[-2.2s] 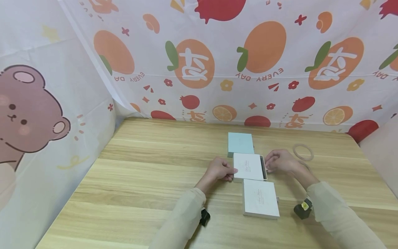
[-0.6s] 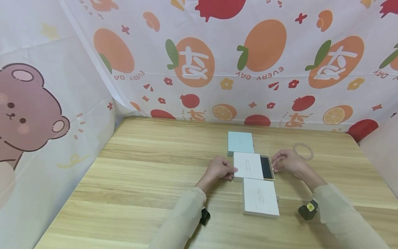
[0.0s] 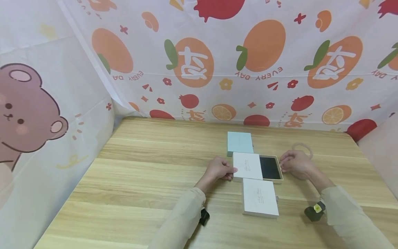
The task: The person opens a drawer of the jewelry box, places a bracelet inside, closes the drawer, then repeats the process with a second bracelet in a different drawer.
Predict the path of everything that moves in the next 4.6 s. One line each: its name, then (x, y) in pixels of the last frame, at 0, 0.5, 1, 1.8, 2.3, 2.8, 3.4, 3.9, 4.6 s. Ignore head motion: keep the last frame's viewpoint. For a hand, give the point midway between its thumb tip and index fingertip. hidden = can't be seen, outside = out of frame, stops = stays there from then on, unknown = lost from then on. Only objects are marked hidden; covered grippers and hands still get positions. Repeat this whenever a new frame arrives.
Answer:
right hand: (272, 165) (277, 165) (279, 166) (289, 155) (300, 156) (300, 160) (300, 163) (299, 164) (302, 162)

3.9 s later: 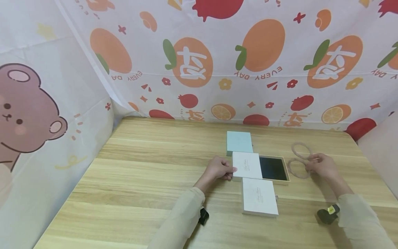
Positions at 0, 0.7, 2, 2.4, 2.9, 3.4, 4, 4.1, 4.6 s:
translucent pale pink bracelet: (299, 169) (300, 170) (299, 160) (290, 162) (282, 165) (277, 168) (276, 168) stops
right hand: (299, 163) (302, 162) (299, 151) (290, 153) (282, 154) (276, 156) stops

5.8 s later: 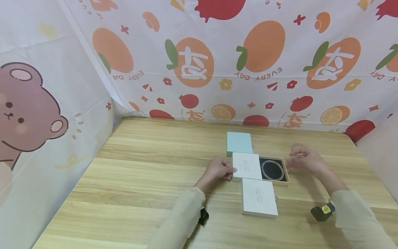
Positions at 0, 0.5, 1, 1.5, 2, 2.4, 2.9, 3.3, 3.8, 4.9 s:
right hand: (280, 158) (279, 163) (278, 166) (278, 167) (277, 167) (275, 166) (272, 165) (269, 164) (268, 164) (265, 165)

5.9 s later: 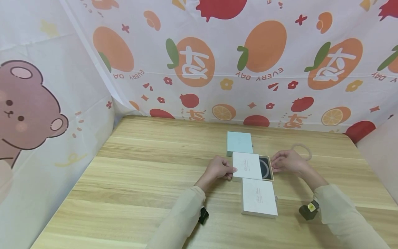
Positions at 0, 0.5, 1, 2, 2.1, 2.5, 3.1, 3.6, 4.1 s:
right hand: (263, 164) (261, 163) (261, 164) (258, 164) (258, 164) (257, 165) (253, 165) (253, 165) (258, 163)

